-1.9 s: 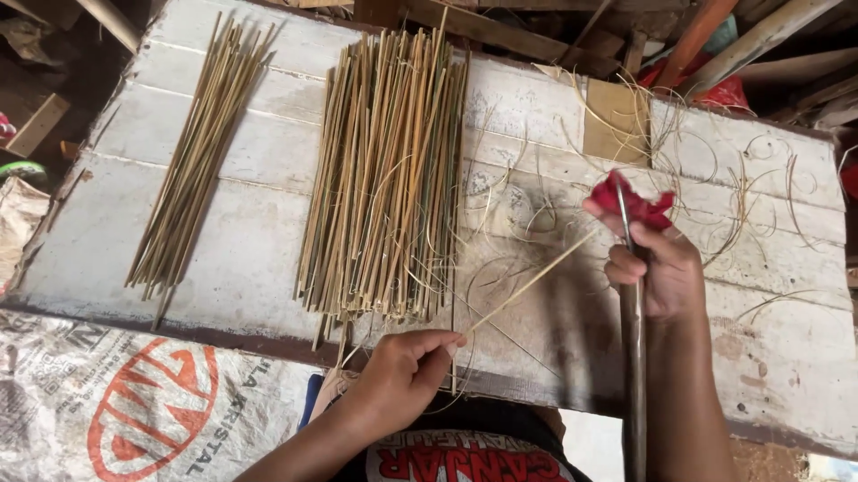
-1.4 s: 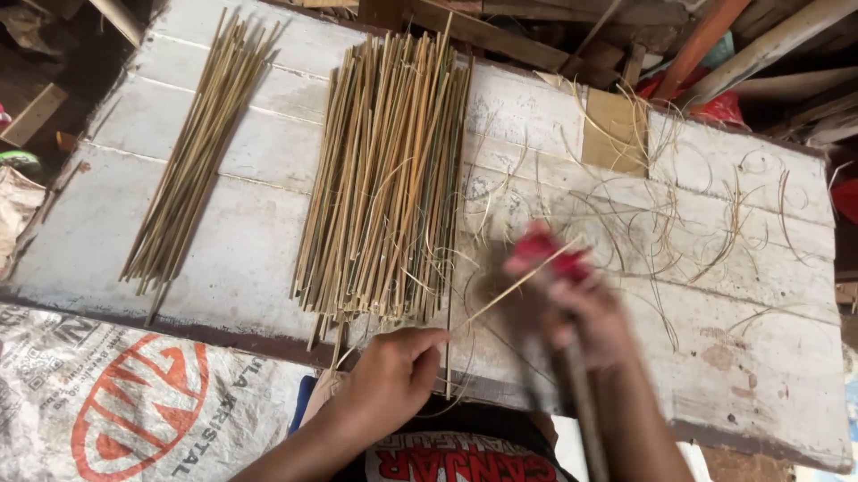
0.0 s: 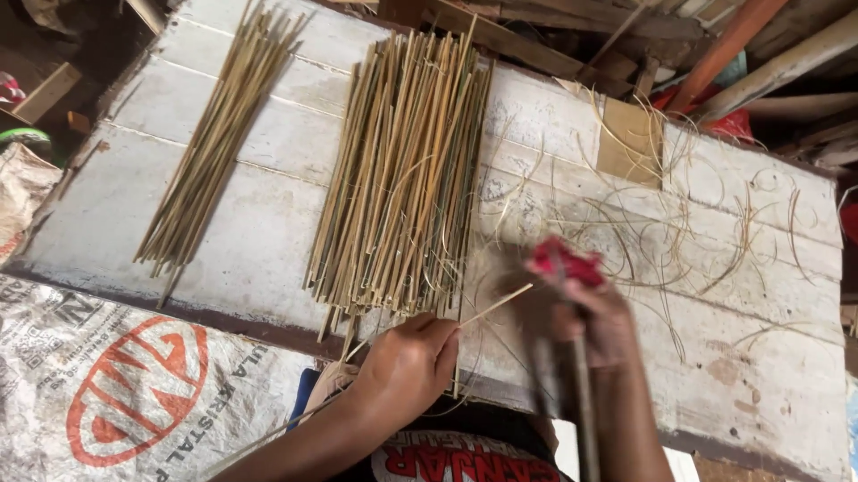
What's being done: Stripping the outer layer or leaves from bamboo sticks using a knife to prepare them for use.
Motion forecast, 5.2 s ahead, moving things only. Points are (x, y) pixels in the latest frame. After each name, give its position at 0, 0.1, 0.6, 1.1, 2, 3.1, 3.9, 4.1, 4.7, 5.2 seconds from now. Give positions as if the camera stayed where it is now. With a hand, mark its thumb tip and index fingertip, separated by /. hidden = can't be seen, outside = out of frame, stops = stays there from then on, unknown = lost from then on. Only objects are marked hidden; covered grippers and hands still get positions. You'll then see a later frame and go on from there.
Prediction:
long-handled knife: (581, 368) (576, 379) (510, 384) (670, 355) (637, 322) (545, 247) (636, 355) (663, 366) (544, 387) (667, 392)
thin bamboo stick: (389, 364) (389, 365) (510, 286) (441, 325) (371, 279) hidden hidden hidden hidden hidden
thin bamboo stick: hidden hidden hidden hidden hidden (325, 183) (559, 246) (555, 270) (530, 294) (532, 308)
left hand: (453, 332)/(456, 337) (455, 331)/(458, 336) (439, 326)/(451, 328) (387, 354)/(398, 348) (318, 335)/(327, 317) (327, 215)/(318, 203) (502, 264)/(517, 265) (504, 310)/(515, 296) (493, 316)/(502, 310) (470, 338)/(480, 340)
right hand: (553, 290)/(540, 260) (556, 302)/(533, 256) (490, 315)/(473, 288) (680, 267)/(672, 223) (648, 230)/(636, 172) (509, 141)/(499, 122) (648, 266)/(634, 265) (676, 285)/(667, 242) (523, 320)/(508, 290) (669, 293)/(673, 282)

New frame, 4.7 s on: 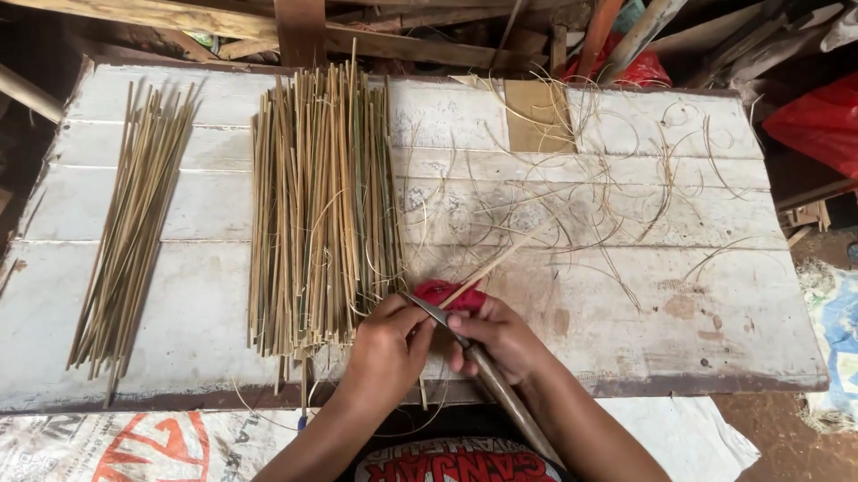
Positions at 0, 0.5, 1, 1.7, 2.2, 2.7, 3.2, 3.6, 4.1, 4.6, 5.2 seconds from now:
long-handled knife: (492, 378) (611, 347) (642, 301) (507, 385) (578, 358) (622, 309) (500, 380) (526, 371) (537, 370) (552, 357) (497, 373)
thin bamboo stick: (459, 292) (462, 306) (453, 300) (458, 298) (456, 308) (449, 297) (457, 310) (456, 305) (450, 302) (447, 301) (450, 295)
left hand: (429, 324)/(436, 315) (410, 351)/(420, 351) (401, 365)/(415, 361) (414, 351)/(424, 351) (403, 355)/(412, 354) (390, 366)/(403, 358) (416, 355)/(429, 352) (403, 353)/(416, 350) (399, 346)/(409, 333) (397, 345)/(405, 338) (402, 332)/(410, 325)
right hand: (455, 320)/(439, 294) (588, 252)/(590, 240) (623, 213)/(617, 190) (479, 307)/(457, 288) (547, 265)/(539, 249) (605, 220)/(580, 192) (458, 323)/(436, 308) (492, 293)/(485, 253) (504, 292)/(498, 244) (517, 276)/(506, 230) (454, 318)/(438, 299)

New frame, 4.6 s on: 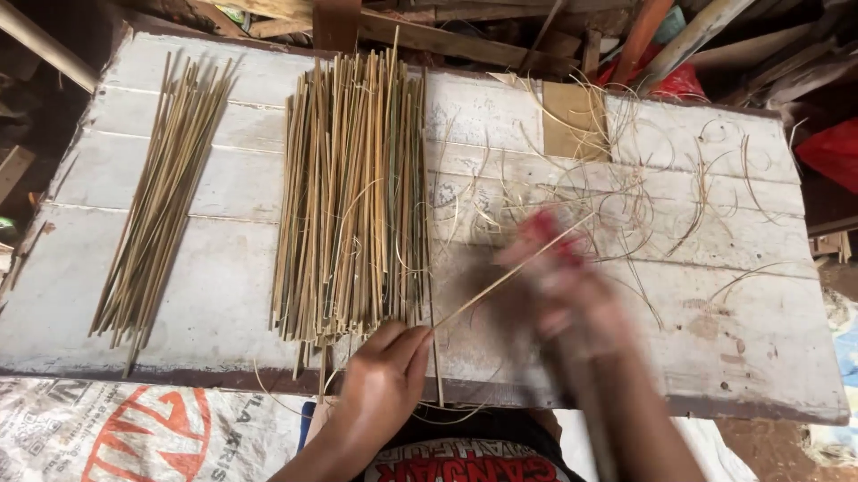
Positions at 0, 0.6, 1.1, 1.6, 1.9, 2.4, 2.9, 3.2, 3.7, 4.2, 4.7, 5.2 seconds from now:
long-handled knife: (579, 364) (521, 376) (492, 383) (498, 377) (575, 353) (509, 392) (557, 360) (583, 370) (584, 356) (576, 354) (527, 387) (571, 359)
thin bamboo stick: (476, 299) (478, 293) (465, 296) (465, 296) (450, 323) (393, 371) (398, 384) (426, 366) (386, 220) (454, 301) (442, 329) (435, 343)
left hand: (422, 339)/(431, 333) (427, 326)/(435, 320) (423, 326)/(428, 325) (420, 328)/(426, 323) (404, 348)/(408, 333) (425, 343)/(435, 338) (435, 354)/(444, 361) (457, 340)/(466, 346) (399, 238)/(409, 220) (361, 329)/(387, 315) (428, 341)/(441, 339) (425, 353)/(432, 354)
right hand: (550, 280)/(540, 232) (482, 316)/(464, 296) (459, 327)/(440, 304) (461, 320)/(445, 302) (548, 276)/(527, 255) (482, 319)/(475, 284) (515, 295)/(498, 260) (557, 285)/(537, 241) (581, 305)/(559, 271) (561, 289)/(545, 255) (485, 312)/(467, 290) (528, 269)/(508, 234)

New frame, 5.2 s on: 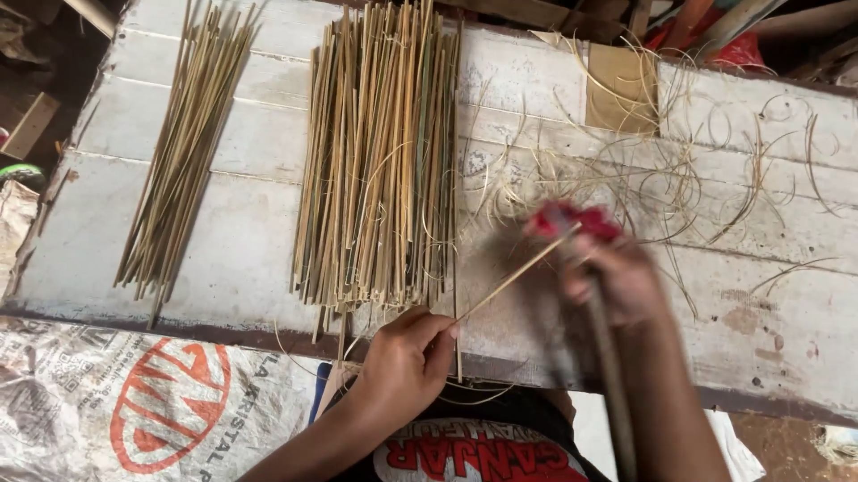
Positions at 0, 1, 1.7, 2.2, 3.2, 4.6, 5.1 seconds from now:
long-handled knife: (605, 348) (542, 373) (598, 336) (563, 359) (613, 342) (517, 363) (562, 350)
thin bamboo stick: (460, 321) (458, 316) (464, 323) (465, 321) (459, 328) (425, 329) (418, 328)
left hand: (449, 331)/(457, 332) (445, 328)/(458, 330) (452, 332)/(463, 336) (459, 336)/(476, 321) (451, 345)/(468, 340) (445, 314)/(459, 319) (446, 310)/(450, 307)
right hand: (566, 252)/(545, 212) (517, 289)/(513, 266) (559, 235)/(536, 212) (522, 284)/(499, 258) (581, 258)/(578, 194) (489, 296)/(466, 252) (524, 271)/(499, 252)

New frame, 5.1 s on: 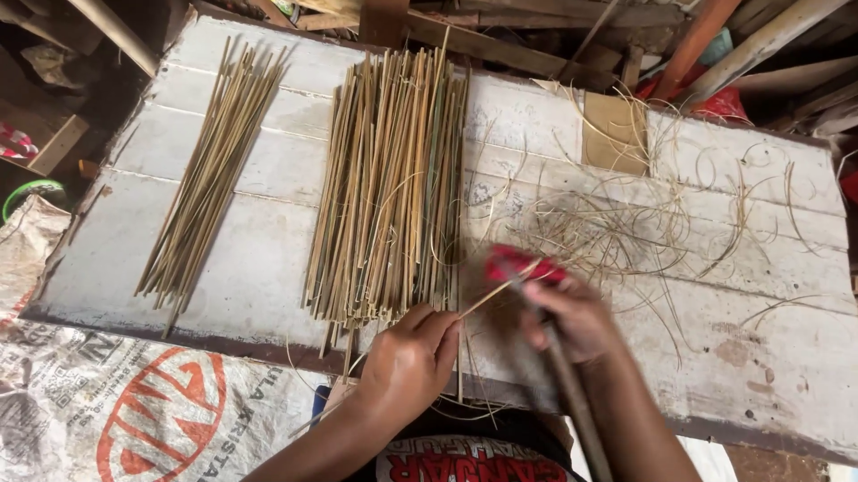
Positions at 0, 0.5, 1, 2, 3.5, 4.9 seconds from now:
long-handled knife: (563, 368) (598, 348) (571, 355) (587, 370) (612, 354) (541, 367)
thin bamboo stick: (426, 341) (417, 338) (416, 342) (433, 245) (495, 304) (475, 302)
left hand: (453, 326)/(457, 323) (449, 321)/(455, 326) (449, 324)/(456, 334) (426, 252)/(420, 246) (431, 338)/(441, 337) (430, 338)/(441, 335)
right hand: (527, 291)/(504, 273) (565, 266)/(544, 235) (552, 280)/(541, 272) (626, 261)/(542, 260) (595, 263)/(589, 227) (504, 303)/(497, 299)

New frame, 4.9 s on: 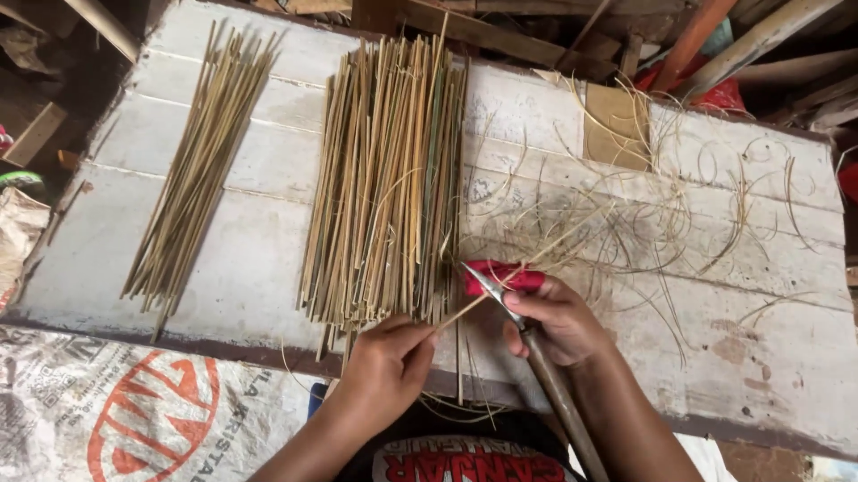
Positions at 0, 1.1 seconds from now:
long-handled knife: (543, 368) (633, 342)
thin bamboo stick: (476, 303) (510, 290)
right hand: (505, 303)/(498, 298) (610, 242)/(592, 211)

